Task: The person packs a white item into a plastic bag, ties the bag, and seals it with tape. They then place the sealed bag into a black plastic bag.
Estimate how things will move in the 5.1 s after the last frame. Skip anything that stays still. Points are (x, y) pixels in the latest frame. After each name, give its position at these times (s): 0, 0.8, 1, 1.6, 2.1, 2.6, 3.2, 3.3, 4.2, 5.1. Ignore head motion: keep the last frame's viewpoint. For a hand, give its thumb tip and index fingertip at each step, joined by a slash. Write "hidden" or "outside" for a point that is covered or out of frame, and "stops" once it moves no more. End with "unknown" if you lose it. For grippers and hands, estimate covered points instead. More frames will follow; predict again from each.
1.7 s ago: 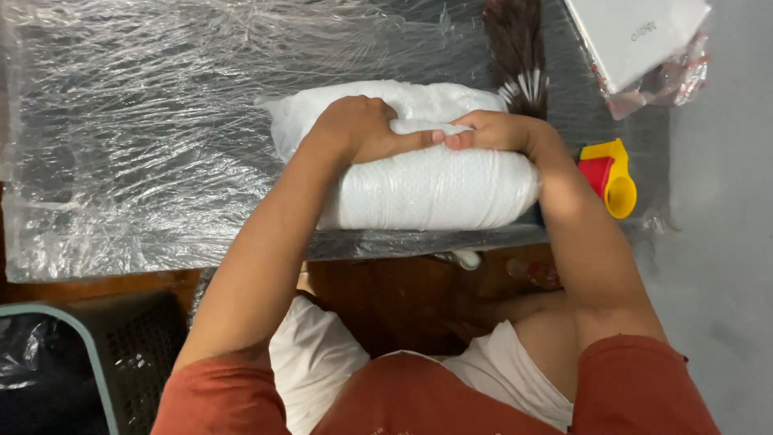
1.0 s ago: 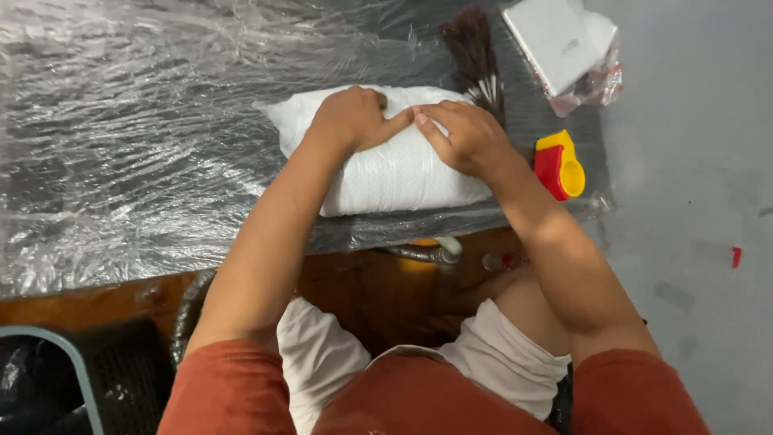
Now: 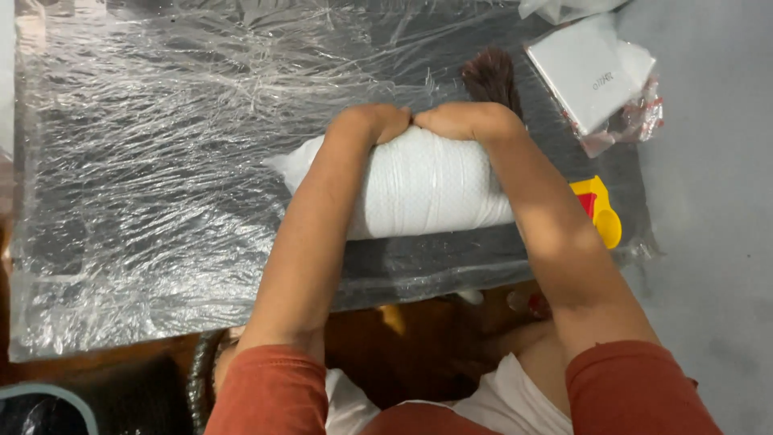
white item in clear plastic bag: (405, 184) (402, 202) (398, 215) (415, 276) (419, 285) (419, 254) (418, 217) (419, 219) (429, 224) (425, 233)
red and yellow tape dispenser: (597, 213) (597, 213) (597, 213) (597, 213) (597, 213) (597, 213) (597, 213) (597, 213) (588, 207) (653, 227)
left hand: (413, 109)/(391, 121) (409, 122)/(390, 139) (414, 154)/(393, 168) (437, 347)/(445, 224) (429, 343)/(424, 254) (426, 307)/(429, 248) (420, 269)/(427, 211) (422, 272)/(432, 215) (415, 261)/(442, 240) (409, 265)/(444, 246)
right hand: (400, 116)/(432, 128) (400, 141)/(418, 150) (416, 165)/(426, 164) (438, 296)/(451, 258) (436, 345)/(442, 250) (463, 301)/(447, 257) (461, 260)/(446, 226) (459, 260)/(447, 228) (597, 219)/(625, 202) (671, 287)/(655, 269)

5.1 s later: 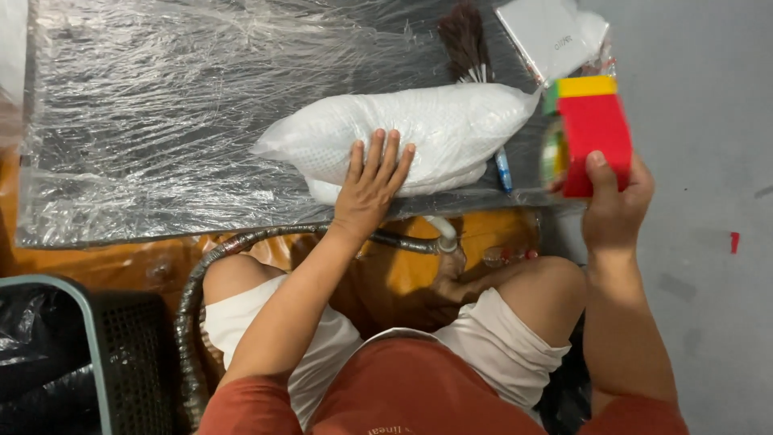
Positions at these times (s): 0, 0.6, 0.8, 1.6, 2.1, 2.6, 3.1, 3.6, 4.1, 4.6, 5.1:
white item in clear plastic bag: (396, 139) (386, 141) (383, 142) (385, 128) (392, 131) (389, 128) (395, 138) (390, 133) (392, 131) (398, 142) (391, 137)
red and yellow tape dispenser: (588, 135) (425, 132) (423, 129) (417, 168) (427, 241) (421, 233) (422, 239) (426, 253) (420, 240) (422, 247) (406, 277)
left hand: (383, 171)/(411, 148) (391, 172)/(409, 146) (388, 171)/(403, 143) (394, 183)/(386, 121) (393, 179)/(388, 115) (387, 169)/(389, 120) (381, 173)/(394, 135) (392, 179)/(392, 121) (387, 170)/(392, 123) (409, 207)/(397, 143) (413, 194)/(394, 131)
right hand: (589, 153)/(581, 151) (411, 112)/(416, 131) (415, 103)/(416, 128) (411, 170)/(409, 180) (429, 253)/(425, 246) (423, 246)/(419, 242) (424, 251)/(419, 250) (427, 269)/(421, 266) (424, 256)/(416, 256) (424, 256)/(416, 259) (413, 276)/(408, 281)

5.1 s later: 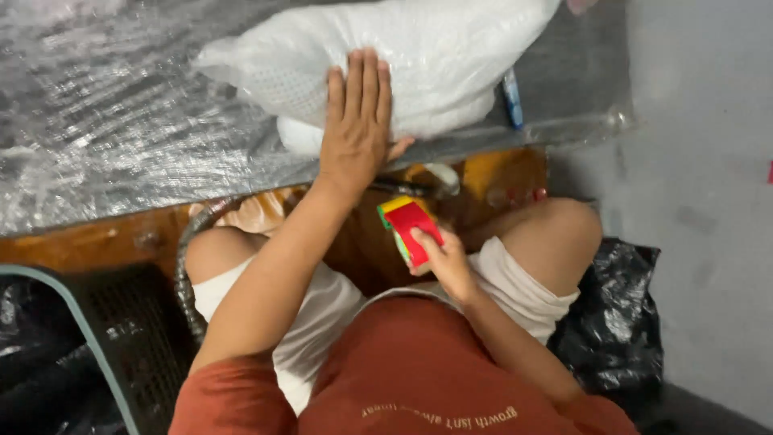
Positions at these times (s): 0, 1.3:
red and yellow tape dispenser: (411, 231) (588, 65)
right hand: (417, 230)/(413, 235) (430, 48)/outside

